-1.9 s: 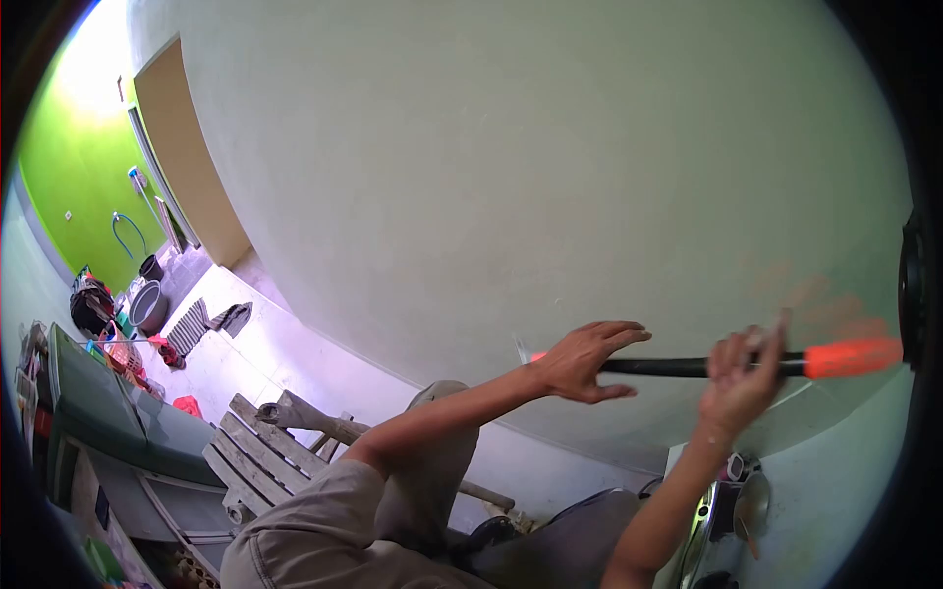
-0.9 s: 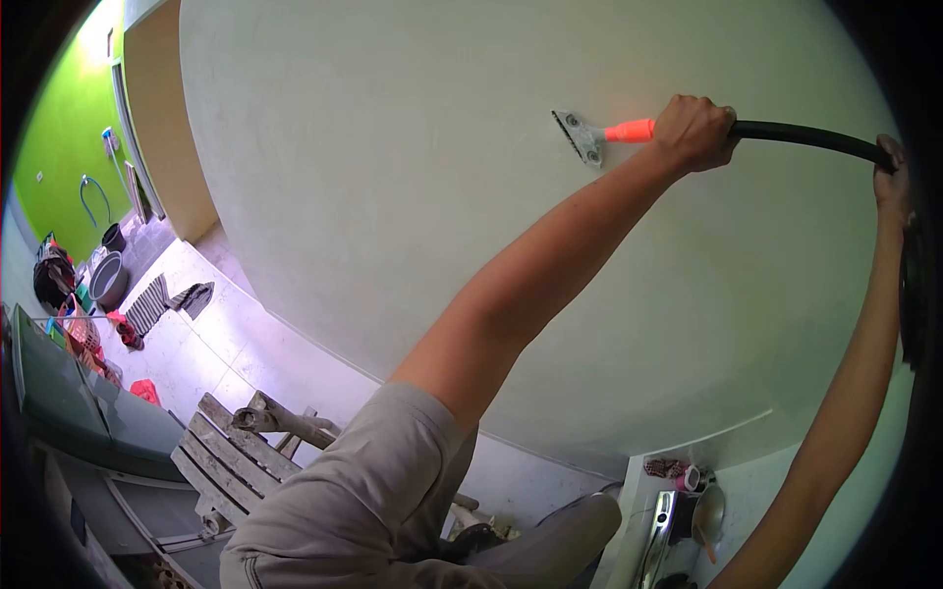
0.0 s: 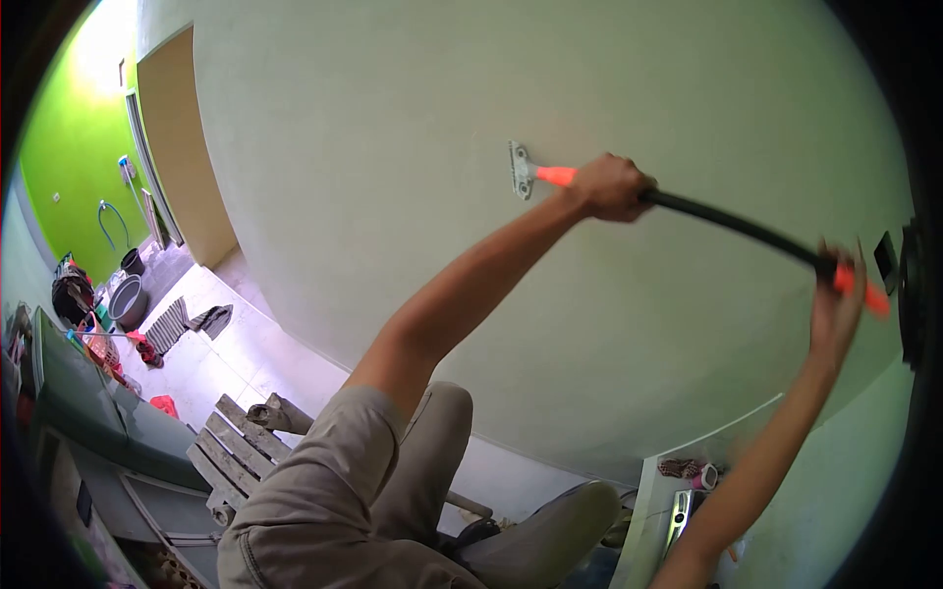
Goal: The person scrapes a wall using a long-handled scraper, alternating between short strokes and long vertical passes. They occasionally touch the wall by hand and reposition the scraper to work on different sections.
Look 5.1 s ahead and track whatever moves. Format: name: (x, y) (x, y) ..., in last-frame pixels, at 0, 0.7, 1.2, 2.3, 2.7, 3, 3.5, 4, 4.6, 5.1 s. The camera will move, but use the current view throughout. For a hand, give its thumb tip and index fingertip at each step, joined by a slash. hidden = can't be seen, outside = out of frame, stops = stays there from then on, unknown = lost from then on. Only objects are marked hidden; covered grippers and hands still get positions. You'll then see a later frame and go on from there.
long-handled scraper with black shaft and orange grips: (700, 211) (642, 338) (638, 328) (611, 304) (552, 248) (559, 259) (619, 304) (532, 219) (592, 295) (572, 267)
left hand: (647, 204)/(636, 198) (638, 346)/(626, 317) (636, 337)/(629, 309) (606, 310)/(597, 282) (543, 254)/(534, 223) (551, 265)/(545, 234) (614, 312)/(605, 280) (518, 218)/(510, 186) (578, 295)/(577, 271) (559, 270)/(554, 246)
right hand: (857, 257)/(848, 245) (702, 454)/(704, 453) (684, 434)/(686, 429) (663, 407)/(667, 401) (627, 363)/(632, 357) (634, 375)/(638, 366) (665, 425)/(669, 416) (614, 330)/(618, 324) (655, 409)/(658, 401) (653, 377)/(655, 367)

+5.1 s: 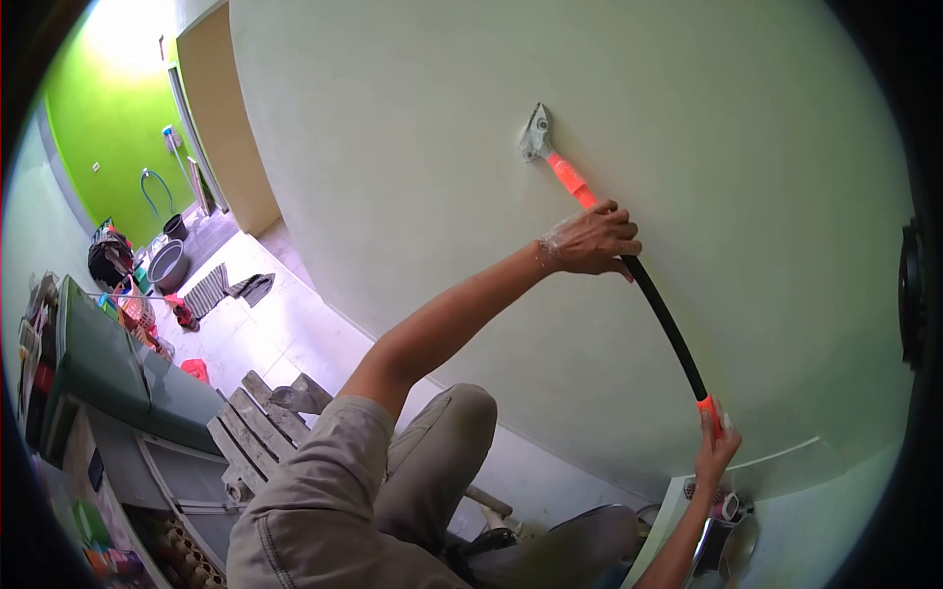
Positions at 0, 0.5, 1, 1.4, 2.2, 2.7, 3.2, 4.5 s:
long-handled scraper with black shaft and orange grips: (642, 280) (563, 199) (455, 295) (512, 356) (656, 348) (653, 337) (641, 337) (580, 344)
left hand: (630, 284)/(627, 254) (539, 197)/(532, 171) (396, 330)/(383, 327) (453, 329)/(437, 314) (649, 360)/(656, 332) (646, 344)/(650, 316) (634, 343)/(638, 319) (569, 348)/(571, 326)
right hand: (709, 414)/(712, 402) (673, 322)/(680, 311) (550, 336)/(566, 338) (601, 405)/(613, 403) (704, 491)/(710, 482) (702, 459)/(707, 450) (694, 452)/(698, 445) (660, 453)/(671, 443)

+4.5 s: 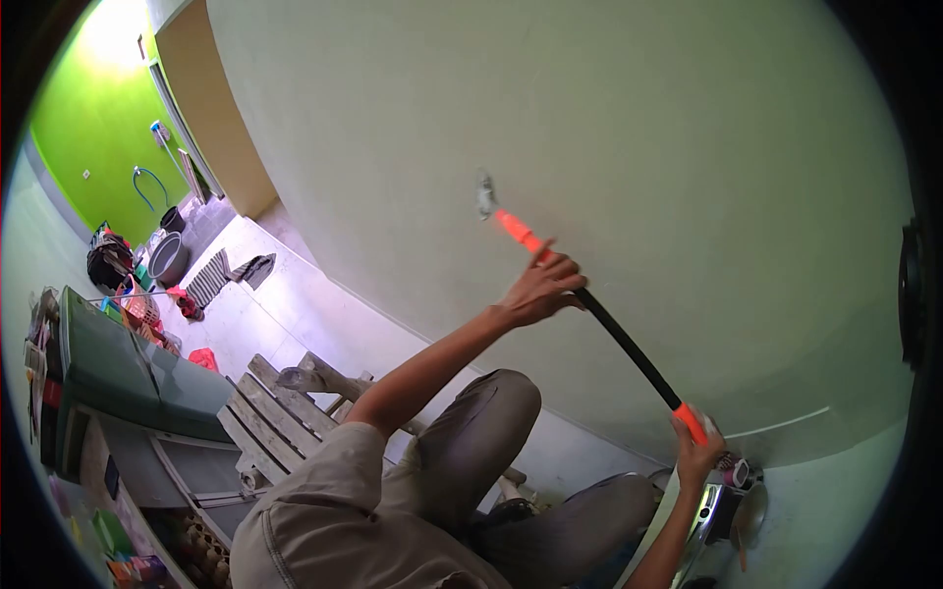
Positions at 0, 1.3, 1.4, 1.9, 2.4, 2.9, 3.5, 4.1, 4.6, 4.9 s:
long-handled scraper with black shaft and orange grips: (592, 305) (585, 239) (573, 231) (456, 179) (538, 269) (603, 242) (601, 234) (604, 229) (629, 255) (626, 255)
left hand: (581, 309)/(583, 285) (577, 244)/(575, 224) (563, 234)/(560, 214) (432, 174)/(428, 156) (507, 258)/(513, 238) (584, 236)/(593, 216) (582, 223)/(591, 212) (587, 221)/(592, 209) (612, 247)/(620, 234) (612, 248)/(619, 235)
right hand: (678, 419)/(689, 409) (684, 350)/(693, 341) (675, 339)/(684, 330) (548, 244)/(567, 236) (641, 363)/(652, 352) (687, 390)/(696, 379) (684, 374)/(693, 365) (690, 353)/(696, 343) (705, 374)/(711, 364) (702, 377)/(709, 367)

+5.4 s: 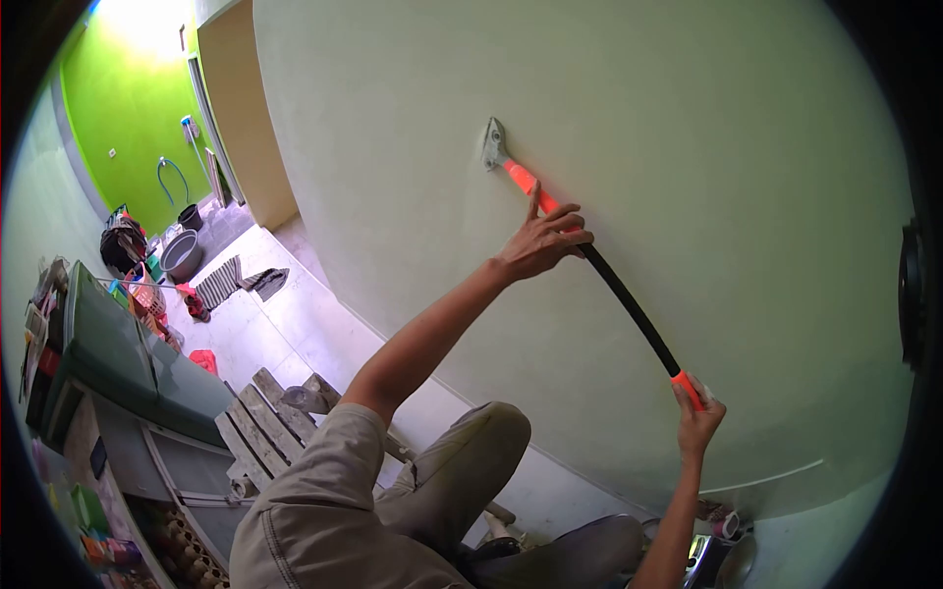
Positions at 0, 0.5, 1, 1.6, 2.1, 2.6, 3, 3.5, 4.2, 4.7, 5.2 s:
long-handled scraper with black shaft and orange grips: (601, 267) (603, 267) (594, 275) (504, 204) (651, 367) (657, 499) (679, 381) (560, 281) (551, 256) (553, 259) (720, 302)
left hand: (582, 254)/(588, 240) (580, 252)/(587, 237) (575, 263)/(581, 249) (478, 188)/(483, 172) (633, 356)/(643, 340) (613, 478)/(622, 469) (643, 422)/(646, 403) (631, 361)/(619, 352) (388, 87)/(400, 111) (391, 79)/(437, 110) (829, 148)/(794, 135)
right hand: (680, 384)/(687, 373) (681, 384)/(688, 375) (672, 392)/(679, 382) (603, 309)/(617, 303) (706, 501)/(710, 498) (761, 530)/(758, 538) (812, 425)/(783, 429) (618, 375)/(590, 371) (595, 289)/(577, 286) (593, 305)/(577, 297) (658, 324)/(661, 326)

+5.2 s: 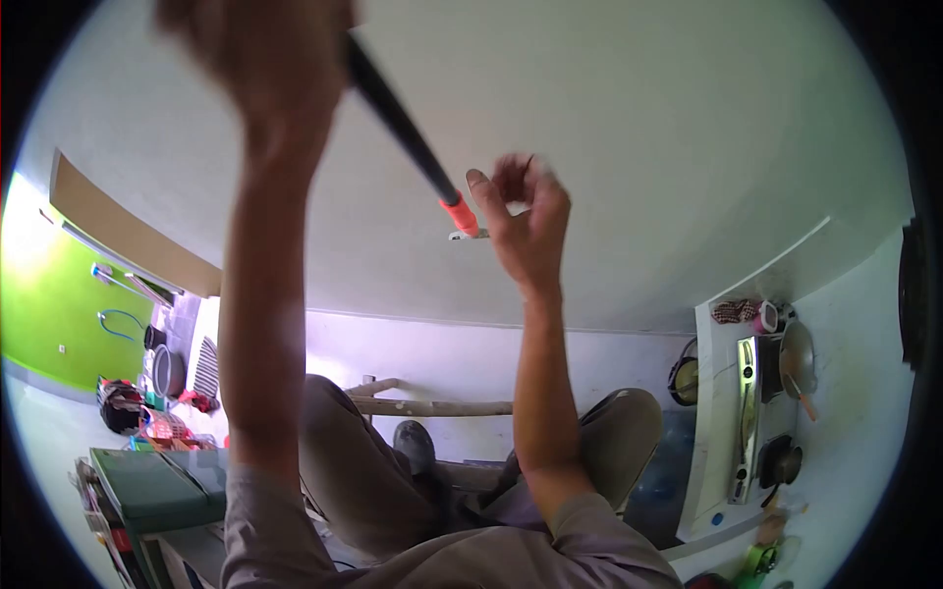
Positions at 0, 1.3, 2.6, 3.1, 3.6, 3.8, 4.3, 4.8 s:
long-handled scraper with black shaft and orange grips: (395, 118) (513, 82) (485, 113) (558, 153) (485, 40) outside (457, 42) (497, 107)

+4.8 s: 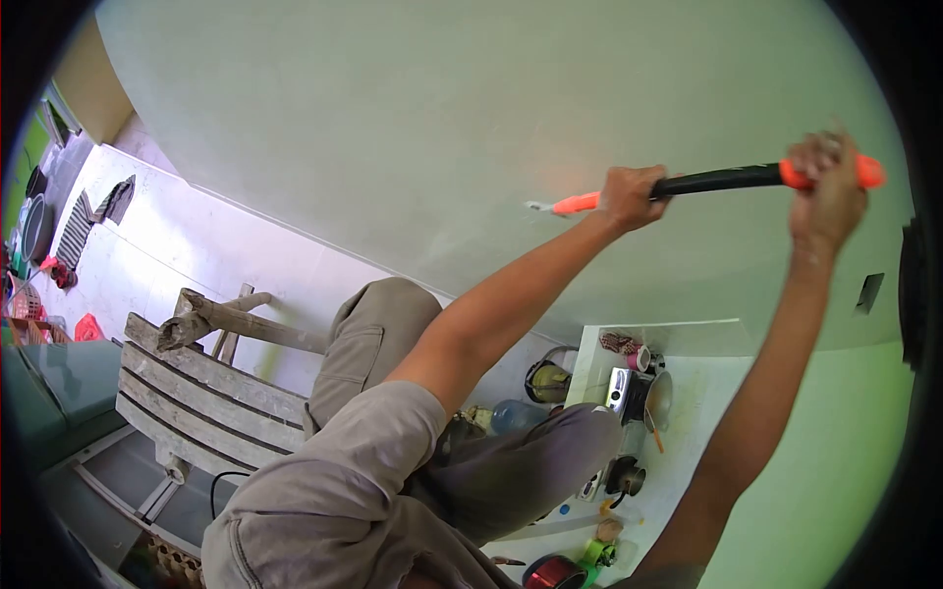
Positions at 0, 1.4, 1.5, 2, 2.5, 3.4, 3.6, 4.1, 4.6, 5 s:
long-handled scraper with black shaft and orange grips: (695, 183) (654, 211) (633, 222) (678, 262) (638, 256) (595, 266) (605, 267) (582, 253) (574, 256) (607, 248)
left hand: (673, 185)/(655, 184) (639, 228)/(631, 210) (617, 236)/(608, 221) (654, 263)/(661, 248) (612, 257)/(614, 245) (572, 262)/(568, 252) (582, 262)/(579, 253) (563, 253)/(560, 243) (553, 253)/(548, 246) (593, 213)/(568, 230)
right hand: (831, 124)/(835, 153) (760, 172)/(759, 197) (728, 185)/(726, 210) (803, 273)/(792, 303) (741, 251)/(731, 273) (673, 258)/(665, 283) (692, 262)/(683, 291) (669, 244)/(664, 269) (655, 251)/(646, 273) (734, 268)/(717, 290)

